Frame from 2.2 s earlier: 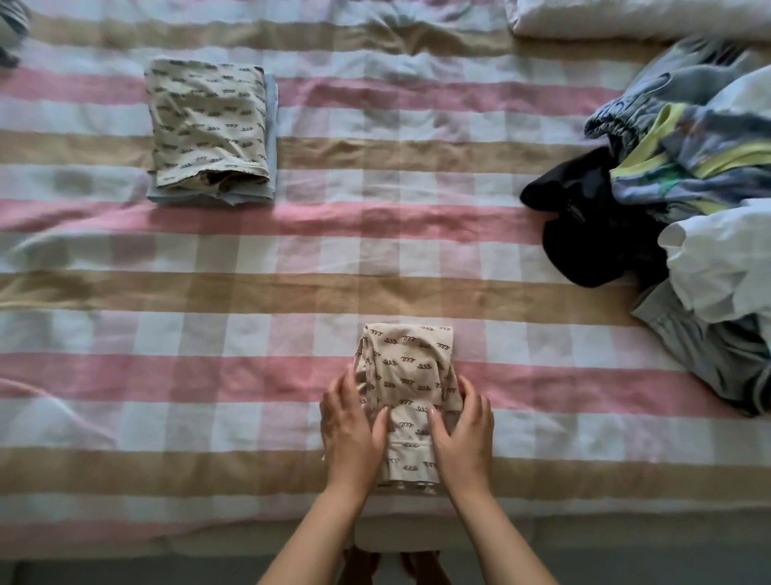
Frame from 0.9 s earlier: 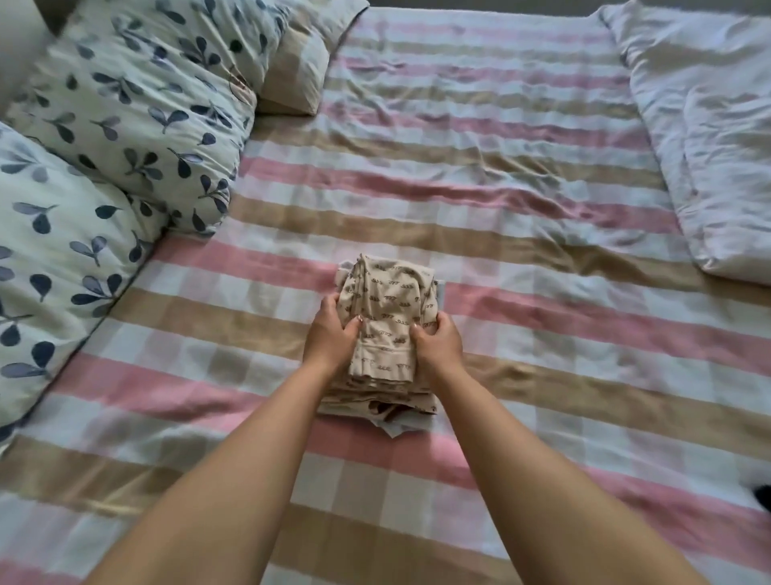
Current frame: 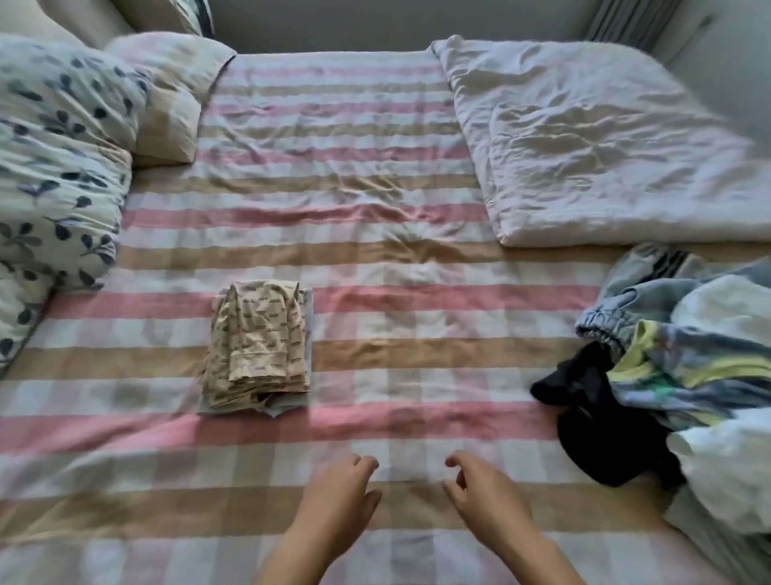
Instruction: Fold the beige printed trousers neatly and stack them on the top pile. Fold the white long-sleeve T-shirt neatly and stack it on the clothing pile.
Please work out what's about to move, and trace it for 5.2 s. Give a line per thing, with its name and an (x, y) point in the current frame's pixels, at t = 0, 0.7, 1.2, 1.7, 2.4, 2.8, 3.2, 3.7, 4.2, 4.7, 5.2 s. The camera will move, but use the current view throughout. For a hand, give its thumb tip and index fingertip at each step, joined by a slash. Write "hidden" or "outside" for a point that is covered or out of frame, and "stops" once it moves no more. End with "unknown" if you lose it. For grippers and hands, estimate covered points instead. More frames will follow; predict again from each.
white long-sleeve T-shirt: (729, 468) (729, 468) (728, 453) outside outside (443, 579) outside outside outside outside outside
left hand: (382, 477)/(382, 452) outside/(767, 442) (714, 453)/(722, 461) (518, 542)/(502, 531) (406, 581)/(405, 539) outside/(387, 570) outside outside outside unknown
right hand: (443, 468)/(442, 449) outside outside outside outside/(503, 577) outside outside outside outside unknown

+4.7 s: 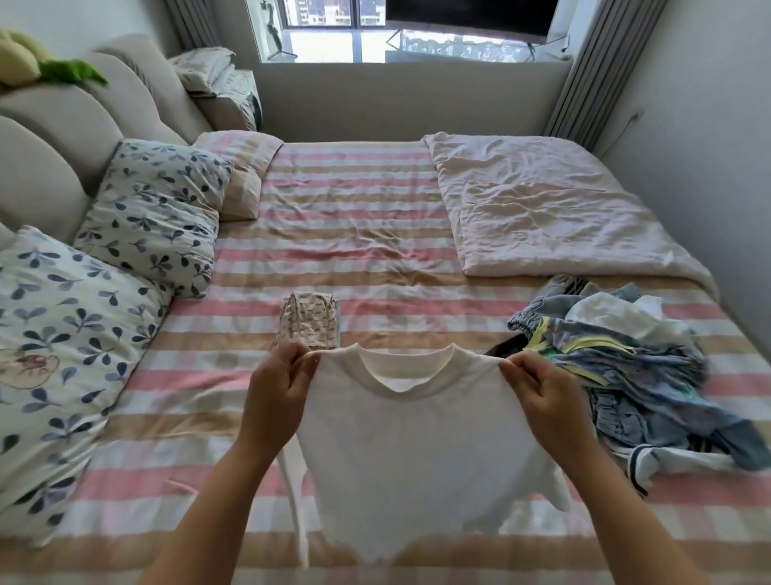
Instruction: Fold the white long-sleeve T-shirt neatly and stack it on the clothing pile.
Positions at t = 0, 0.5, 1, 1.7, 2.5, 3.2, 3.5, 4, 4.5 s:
white long-sleeve T-shirt: (416, 452) (398, 444) (391, 421) (393, 422) (402, 429) (413, 430) (408, 431) (413, 424) (405, 425)
left hand: (311, 355)/(311, 365) (337, 381)/(339, 389) (346, 359)/(343, 361) (442, 409)/(450, 394) (445, 415)/(457, 414) (482, 401)/(479, 403) (479, 405)/(480, 402) (470, 384)/(467, 384) (471, 384)/(472, 372)
right hand: (499, 363)/(503, 381) (448, 380)/(451, 390) (424, 354)/(428, 361) (475, 423)/(481, 420) (478, 473)/(480, 465) (554, 486)/(553, 469) (554, 517)/(549, 489) (576, 449)/(577, 461) (561, 423)/(568, 416)

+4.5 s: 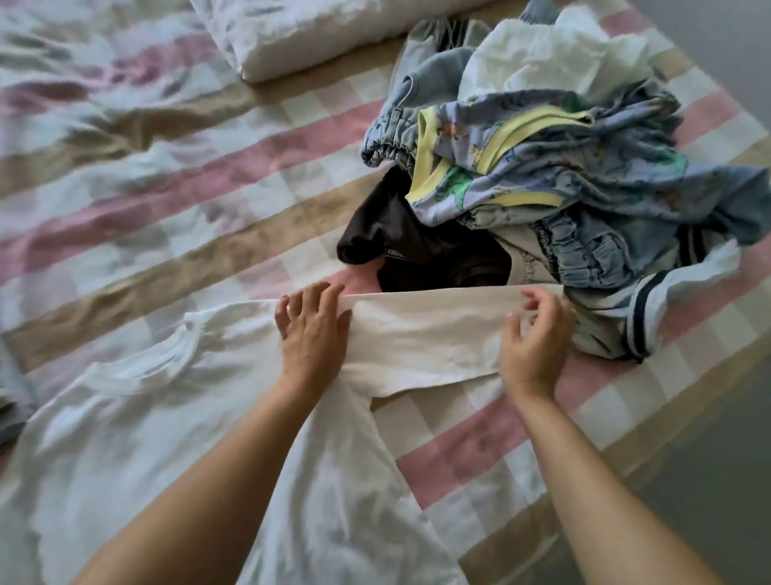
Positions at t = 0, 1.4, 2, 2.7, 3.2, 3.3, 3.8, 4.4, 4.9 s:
white long-sleeve T-shirt: (235, 482) (104, 579) outside outside (43, 563) (75, 549) outside (153, 508) (177, 508)
left hand: (343, 312)/(336, 286) outside outside outside outside outside outside (42, 476)/(38, 442) (85, 459)/(75, 429)
right hand: (516, 313)/(522, 295) outside outside outside outside outside outside (243, 369)/(239, 376) (247, 389)/(259, 366)

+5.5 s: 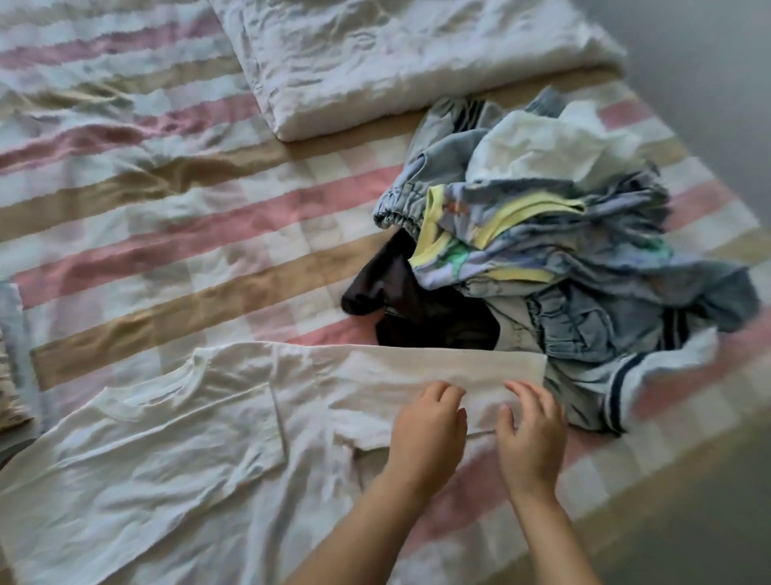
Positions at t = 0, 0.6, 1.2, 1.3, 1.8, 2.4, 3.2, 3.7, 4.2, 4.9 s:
white long-sleeve T-shirt: (193, 507) (244, 510) (212, 536) (212, 536) (209, 528) (201, 518) (199, 557) outside outside outside
left hand: (458, 406)/(460, 386) (519, 389)/(511, 390) (65, 465)/(81, 464) (32, 487)/(45, 485) (48, 527)/(40, 524) (40, 479)/(16, 468) (16, 551)/outside outside (69, 575)/outside outside/(221, 550)
right hand: (505, 411)/(507, 386) (501, 386)/(503, 386) (257, 437)/(232, 432) (256, 434)/(230, 431) (277, 383)/(291, 347) (269, 365)/(273, 353) (322, 413)/(331, 406) (426, 566)/(405, 562) (349, 427)/(360, 438) (306, 549)/(323, 483)

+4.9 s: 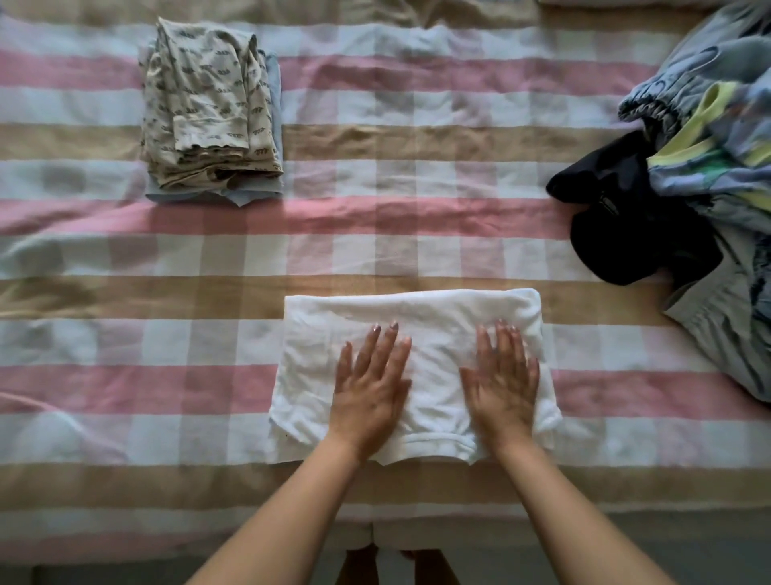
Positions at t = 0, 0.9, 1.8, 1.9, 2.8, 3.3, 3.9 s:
white long-sleeve T-shirt: (413, 376) (412, 372) (345, 381) (342, 379) (344, 380) (345, 380) (337, 379)
left hand: (405, 373)/(400, 330) (541, 331)/(528, 317) (273, 350)/(280, 326) (270, 338)/(272, 305) (289, 428)/(275, 425) (287, 442)/(283, 443) (347, 405)/(345, 358)
right hand: (465, 362)/(484, 325) (538, 406)/(542, 416) (289, 447)/(281, 433) (309, 420)/(303, 411) (406, 479)/(415, 433) (411, 467)/(414, 429) (386, 412)/(387, 372)

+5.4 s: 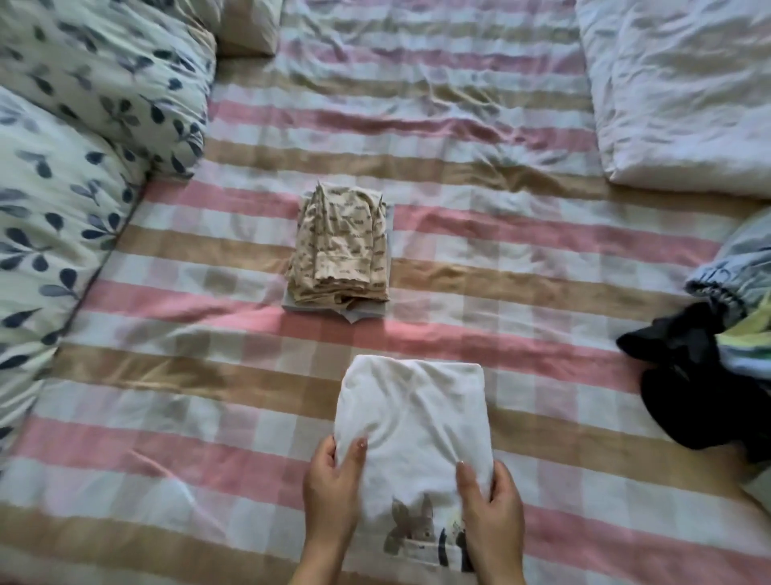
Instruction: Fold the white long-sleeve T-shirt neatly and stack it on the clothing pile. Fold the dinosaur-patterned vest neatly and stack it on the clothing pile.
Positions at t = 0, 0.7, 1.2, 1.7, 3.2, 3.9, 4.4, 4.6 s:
white long-sleeve T-shirt: (414, 458) (340, 243) (338, 237) (338, 237) (338, 237) (338, 237) hidden hidden
blue dinosaur vest with yellow trim: (747, 344) (747, 344) (747, 344) (747, 344) outside outside outside outside
left hand: (361, 437)/(361, 446) (297, 239)/(291, 256) (328, 371)/(332, 366) (736, 494)/(752, 499) outside outside outside outside
right hand: (458, 464)/(461, 458) (373, 243)/(375, 248) (426, 384)/(420, 382) outside outside outside outside outside

